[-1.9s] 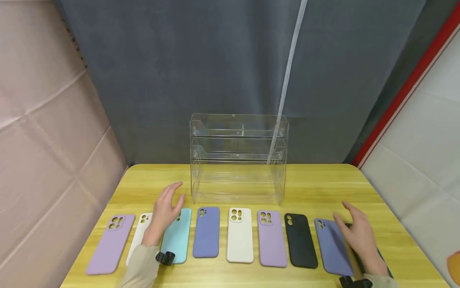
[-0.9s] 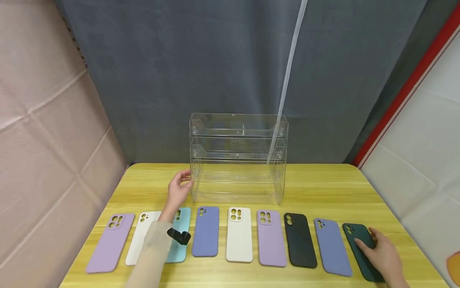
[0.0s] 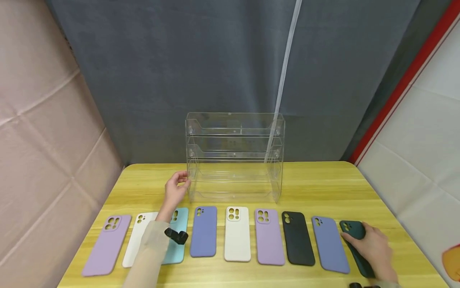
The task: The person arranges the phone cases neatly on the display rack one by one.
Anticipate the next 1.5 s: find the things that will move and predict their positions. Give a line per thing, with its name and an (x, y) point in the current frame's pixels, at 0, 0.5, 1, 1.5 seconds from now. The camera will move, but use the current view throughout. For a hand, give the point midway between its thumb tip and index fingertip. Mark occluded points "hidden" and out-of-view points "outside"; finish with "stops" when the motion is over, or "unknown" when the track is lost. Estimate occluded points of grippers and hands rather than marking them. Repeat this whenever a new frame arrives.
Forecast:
dark green phone case: (360, 248) (360, 248) (356, 232) (343, 207)
right hand: (357, 231) (357, 230) (356, 215) (343, 188)

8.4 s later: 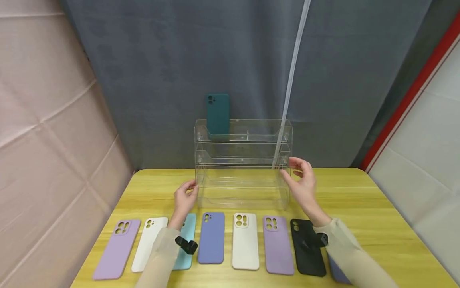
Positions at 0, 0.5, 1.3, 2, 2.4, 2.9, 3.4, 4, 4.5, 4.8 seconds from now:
periwinkle phone case: (339, 259) (339, 259) (339, 259) (340, 254) (340, 253) (342, 251) (338, 232) (331, 208) (322, 185) (313, 167)
right hand: (286, 166) (313, 190) (340, 226) (337, 235) (338, 236) (340, 233) (338, 214) (330, 191) (319, 167) (311, 149)

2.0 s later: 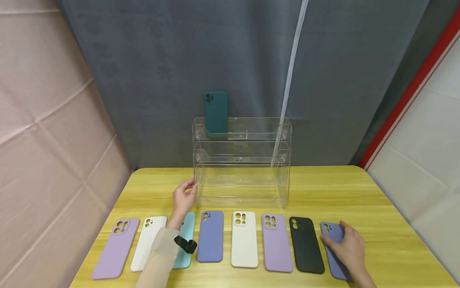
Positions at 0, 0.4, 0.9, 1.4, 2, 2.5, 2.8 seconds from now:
periwinkle phone case: (339, 251) (338, 251) (340, 249) (336, 230) (330, 206) (320, 183) (311, 165)
right hand: (336, 233) (336, 233) (339, 230) (336, 212) (329, 189) (318, 165) (310, 147)

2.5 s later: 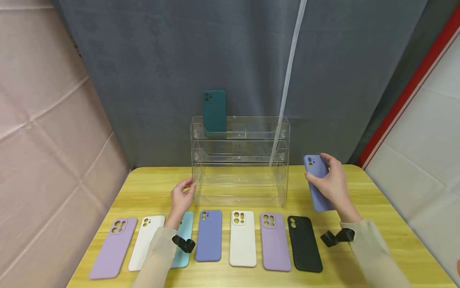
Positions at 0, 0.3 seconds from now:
periwinkle phone case: (319, 183) (310, 165)
right hand: (317, 164) (308, 146)

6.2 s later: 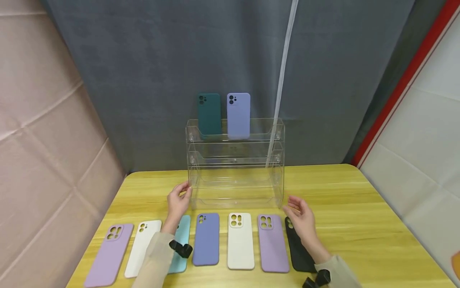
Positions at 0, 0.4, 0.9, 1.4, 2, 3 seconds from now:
black phone case: (301, 245) (301, 245) (301, 244) (304, 245) (309, 232) (295, 153)
right hand: (287, 203) (297, 217) (297, 224) (297, 225) (303, 211) (291, 131)

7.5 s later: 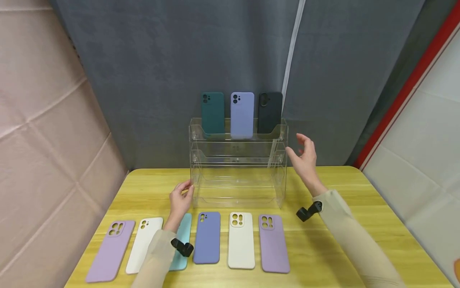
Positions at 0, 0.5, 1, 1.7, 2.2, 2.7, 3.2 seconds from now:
right hand: (293, 141) (293, 162) (289, 173) (287, 189) (283, 208) (275, 220) (269, 222)

